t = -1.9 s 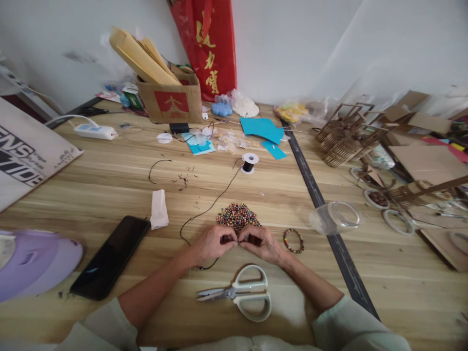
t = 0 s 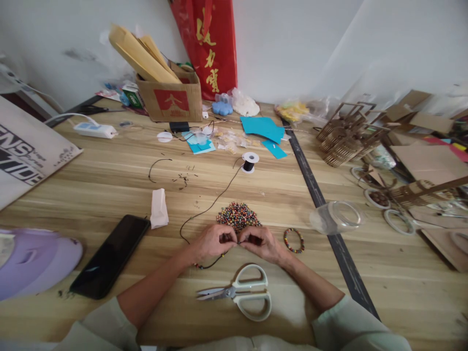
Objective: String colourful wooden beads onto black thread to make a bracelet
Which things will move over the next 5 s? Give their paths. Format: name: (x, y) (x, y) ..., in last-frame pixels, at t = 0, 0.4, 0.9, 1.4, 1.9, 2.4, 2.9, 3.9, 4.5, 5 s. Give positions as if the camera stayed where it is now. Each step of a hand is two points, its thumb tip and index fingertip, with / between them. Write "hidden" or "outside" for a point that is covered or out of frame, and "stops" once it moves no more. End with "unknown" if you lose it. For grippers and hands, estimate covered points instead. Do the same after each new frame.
left hand: (232, 245)/(235, 246) (233, 241)/(236, 244) (237, 246)/(238, 245) (234, 246)/(237, 247) (235, 245)/(236, 248) (234, 242)/(235, 244) (234, 238)/(233, 241) (229, 225)/(228, 229) (219, 211)/(218, 215) (228, 218)/(231, 222)
right hand: (239, 244)/(240, 245) (241, 245)/(241, 247) (241, 245)/(241, 246) (241, 246)/(240, 247) (253, 228)/(251, 230) (254, 227)/(251, 227) (254, 229)/(252, 227) (250, 229)/(247, 229) (262, 217)/(257, 214) (253, 215)/(249, 216)

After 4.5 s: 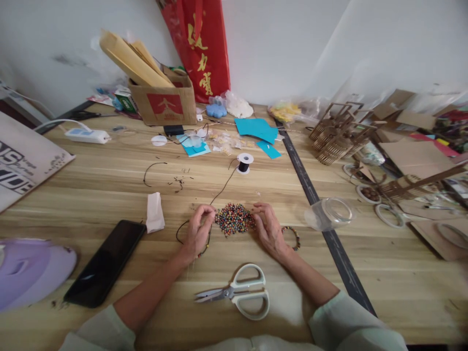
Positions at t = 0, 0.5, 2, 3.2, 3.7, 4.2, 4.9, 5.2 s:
black thread with strung beads: (178, 232) (177, 231) (177, 230) (185, 228) (209, 249) (195, 220) (189, 228) (180, 238)
left hand: (215, 213)/(215, 216) (225, 219)/(227, 223) (234, 219)/(236, 221) (234, 208)/(235, 212) (219, 213)/(219, 217) (197, 224)/(191, 230) (216, 241)/(211, 249) (225, 247)/(223, 253)
right hand: (257, 217)/(253, 214) (249, 215)/(245, 216) (240, 217)/(237, 219) (243, 213)/(240, 216) (240, 226)/(235, 225) (214, 243)/(209, 241) (218, 230)/(219, 233) (221, 230)/(219, 230)

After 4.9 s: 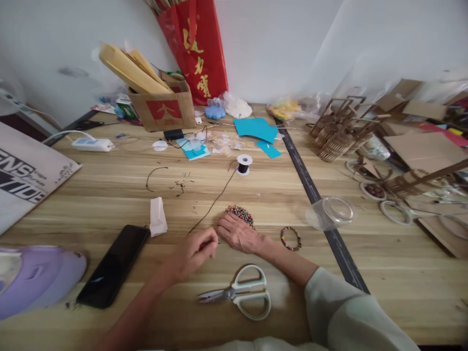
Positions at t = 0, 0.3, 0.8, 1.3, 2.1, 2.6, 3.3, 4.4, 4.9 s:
black thread with strung beads: (189, 232) (181, 242) (181, 243) (179, 244) (179, 243) (201, 218) (191, 230) (187, 239) (187, 238)
pile of colourful wooden beads: (239, 214) (239, 213) (229, 219) (237, 218) stops
left hand: (216, 244)/(211, 252) (225, 249)/(224, 255) (226, 250)/(226, 254) (232, 261)/(233, 265) (230, 254)/(231, 256) (223, 232)/(219, 236) (212, 255)/(208, 263) (234, 239)/(235, 243) (236, 237)/(235, 242)
right hand: (219, 233)/(220, 235) (221, 232)/(220, 232) (228, 224)/(227, 225) (238, 244)/(236, 246) (255, 234)/(255, 238) (248, 242)/(249, 247) (235, 247)/(234, 249) (240, 238)/(239, 240) (240, 238)/(239, 239)

